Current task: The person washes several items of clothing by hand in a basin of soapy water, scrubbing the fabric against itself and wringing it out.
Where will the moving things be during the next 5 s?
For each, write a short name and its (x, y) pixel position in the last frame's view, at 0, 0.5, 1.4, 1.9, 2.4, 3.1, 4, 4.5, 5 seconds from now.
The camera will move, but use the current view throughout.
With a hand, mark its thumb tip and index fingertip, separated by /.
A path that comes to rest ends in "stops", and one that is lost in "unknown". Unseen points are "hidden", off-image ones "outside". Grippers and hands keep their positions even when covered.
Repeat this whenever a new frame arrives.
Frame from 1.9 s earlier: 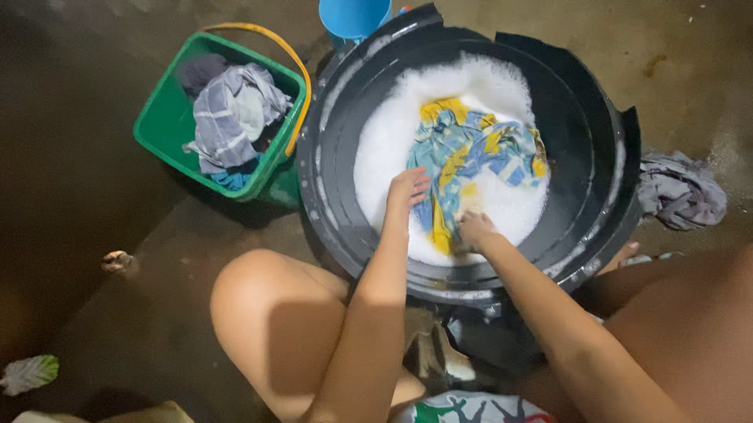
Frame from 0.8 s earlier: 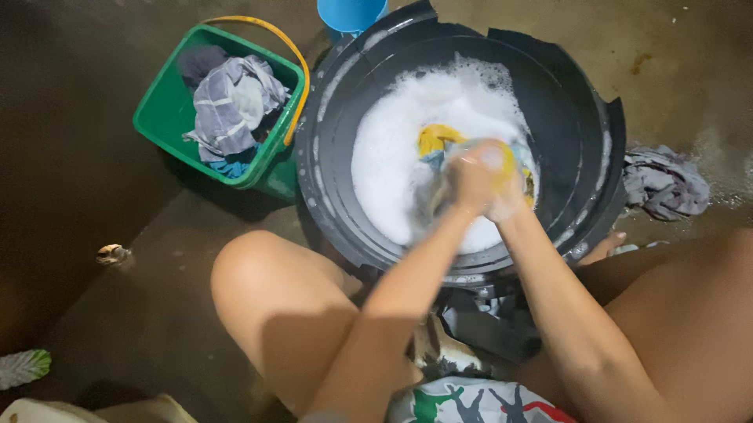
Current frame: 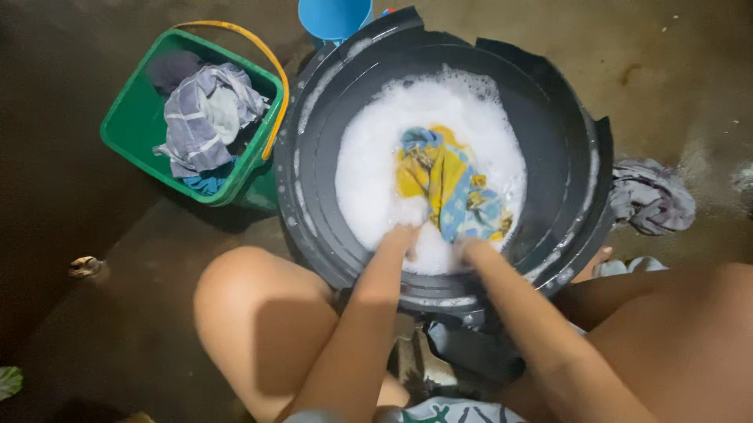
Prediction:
yellow and blue patterned garment: (449, 188) (458, 179) (488, 189) (483, 182) (478, 168) (447, 179) (458, 140) (485, 173) (457, 180)
left hand: (411, 256)/(423, 220) (427, 249)/(426, 228) (485, 160)/(475, 140) (453, 159)/(455, 148) (437, 141)/(432, 137) (411, 205)/(410, 187) (408, 164)/(400, 152) (524, 166)/(508, 152) (423, 153)/(416, 142)
right hand: (460, 243)/(459, 241) (461, 238)/(456, 234) (521, 155)/(505, 157) (514, 132)/(506, 132) (514, 154)/(522, 130) (456, 222)/(444, 200) (510, 99)/(492, 86) (506, 148)/(496, 149) (471, 172)/(499, 141)

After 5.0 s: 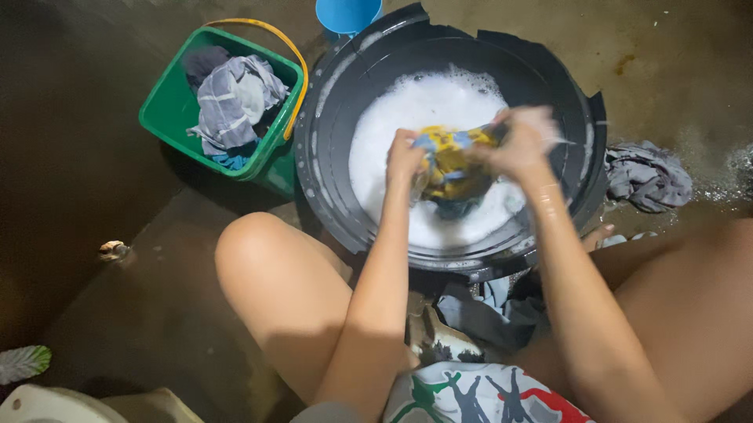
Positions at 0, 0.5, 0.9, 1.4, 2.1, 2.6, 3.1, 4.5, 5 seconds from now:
yellow and blue patterned garment: (455, 167) (468, 141) (481, 161) (463, 163) (479, 154) (481, 164) (466, 167) (462, 175) (482, 147)
left hand: (424, 145)/(418, 136) (470, 152)/(453, 107) (468, 129)/(478, 118) (437, 108)/(429, 109) (476, 132)/(464, 99) (497, 141)/(500, 138) (429, 143)/(428, 146) (431, 134)/(425, 122) (466, 134)/(480, 116)
right hand: (467, 156)/(491, 129) (468, 119)/(467, 112) (556, 96)/(540, 108) (507, 107)/(498, 113) (546, 90)/(499, 92) (498, 130)/(496, 136) (489, 131)/(489, 129) (516, 127)/(496, 121) (543, 98)/(526, 100)

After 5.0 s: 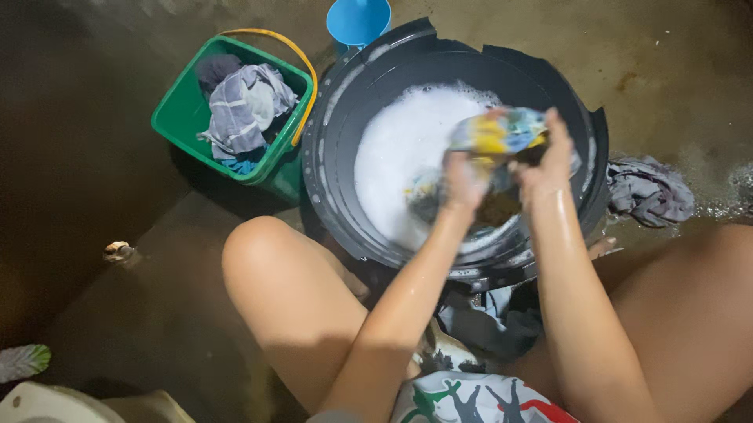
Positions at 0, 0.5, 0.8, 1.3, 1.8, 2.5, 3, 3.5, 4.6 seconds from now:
yellow and blue patterned garment: (488, 159) (470, 172) (473, 175) (509, 145) (469, 191) (464, 190) (459, 188) (482, 172) (488, 164)
left hand: (473, 145)/(488, 129) (433, 135)/(443, 133) (505, 150)/(504, 131) (427, 174)/(421, 148) (464, 150)/(460, 156) (511, 161)/(507, 145) (520, 178)/(523, 179) (486, 156)/(480, 143) (450, 147)/(448, 128)
right hand: (549, 114)/(532, 115) (480, 152)/(476, 150) (470, 170)/(469, 164) (593, 117)/(557, 105) (479, 160)/(472, 162) (518, 139)/(503, 144) (512, 149)/(504, 146) (526, 146)/(508, 133) (529, 129)/(511, 131)

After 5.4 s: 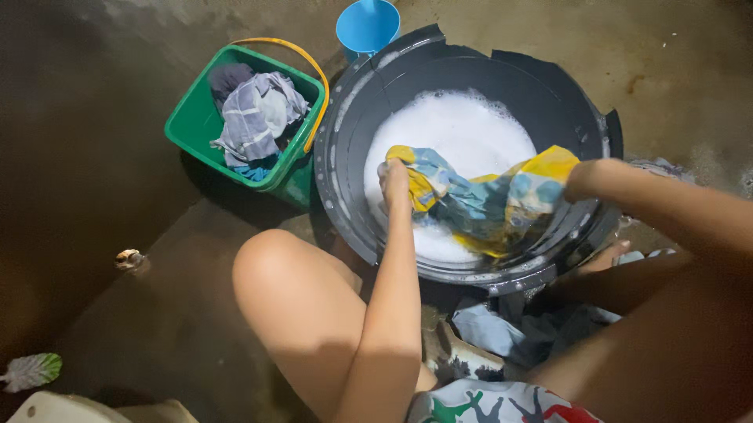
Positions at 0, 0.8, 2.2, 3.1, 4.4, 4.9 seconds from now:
yellow and blue patterned garment: (485, 200) (486, 150) (481, 151) (490, 117) (484, 104) (490, 135)
left hand: (397, 161)/(406, 161) (445, 150)/(437, 139) (450, 84)/(457, 88) (481, 150)/(469, 128) (445, 169)/(424, 147) (480, 131)/(483, 120)
right hand: (493, 139)/(495, 132) (532, 44)/(514, 58) (516, 86)/(486, 103) (504, 72)/(500, 70) (541, 33)/(517, 41) (515, 109)/(482, 137)

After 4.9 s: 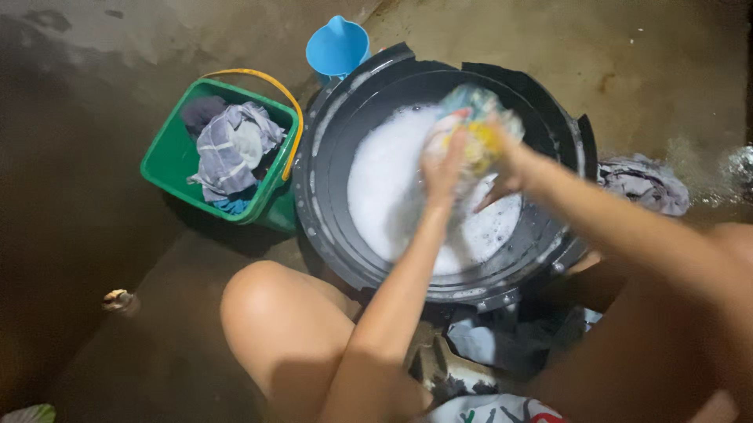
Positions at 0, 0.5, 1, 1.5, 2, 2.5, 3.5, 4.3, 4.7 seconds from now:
yellow and blue patterned garment: (473, 139) (451, 165) (466, 138) (452, 171) (457, 152) (458, 168) (436, 182) (438, 187) (443, 202)
left hand: (462, 137)/(464, 125) (429, 133)/(421, 132) (472, 145)/(435, 96) (495, 120)/(496, 123) (423, 137)/(428, 134) (435, 112)/(450, 102) (395, 175)/(386, 144) (416, 240)/(416, 224) (435, 269)/(436, 242)
right hand: (494, 112)/(466, 140) (452, 125)/(453, 137) (461, 116)/(456, 116) (479, 119)/(464, 123) (469, 135)/(468, 139) (456, 142)/(466, 116) (470, 165)/(462, 162) (458, 245)/(458, 238) (451, 252)/(452, 247)

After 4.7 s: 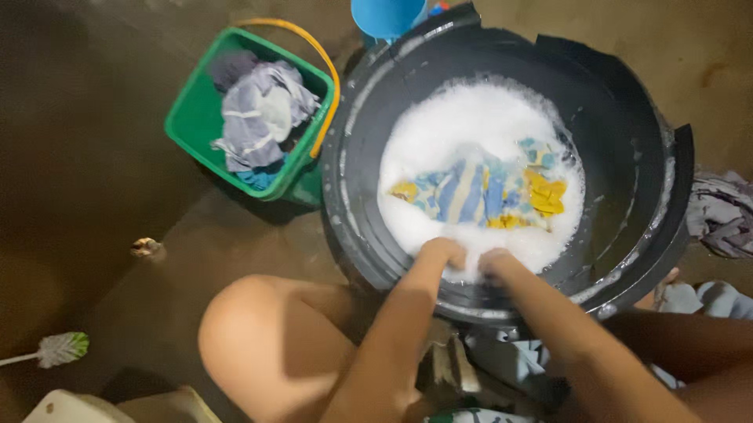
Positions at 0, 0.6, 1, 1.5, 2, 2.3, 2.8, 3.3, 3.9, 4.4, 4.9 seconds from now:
yellow and blue patterned garment: (476, 194) (510, 156) (508, 206) (497, 202) (518, 169) (545, 150) (514, 198) (535, 163) (515, 193) (536, 178) (504, 195)
left hand: (456, 267)/(463, 236) (424, 169)/(433, 160) (571, 204)/(558, 181) (430, 156)/(432, 167) (517, 171)/(511, 133) (465, 172)/(457, 152) (528, 156)/(523, 139) (468, 170)/(470, 157) (524, 138)/(523, 130) (540, 178)/(534, 137) (461, 157)/(465, 143)
right hand: (478, 251)/(479, 244) (612, 83)/(590, 78) (518, 161)/(502, 162) (531, 173)/(577, 121) (512, 174)/(510, 156) (682, 107)/(645, 87) (546, 162)/(526, 159) (674, 106)/(617, 112) (542, 155)/(528, 153) (504, 171)/(503, 159) (589, 128)/(560, 123)

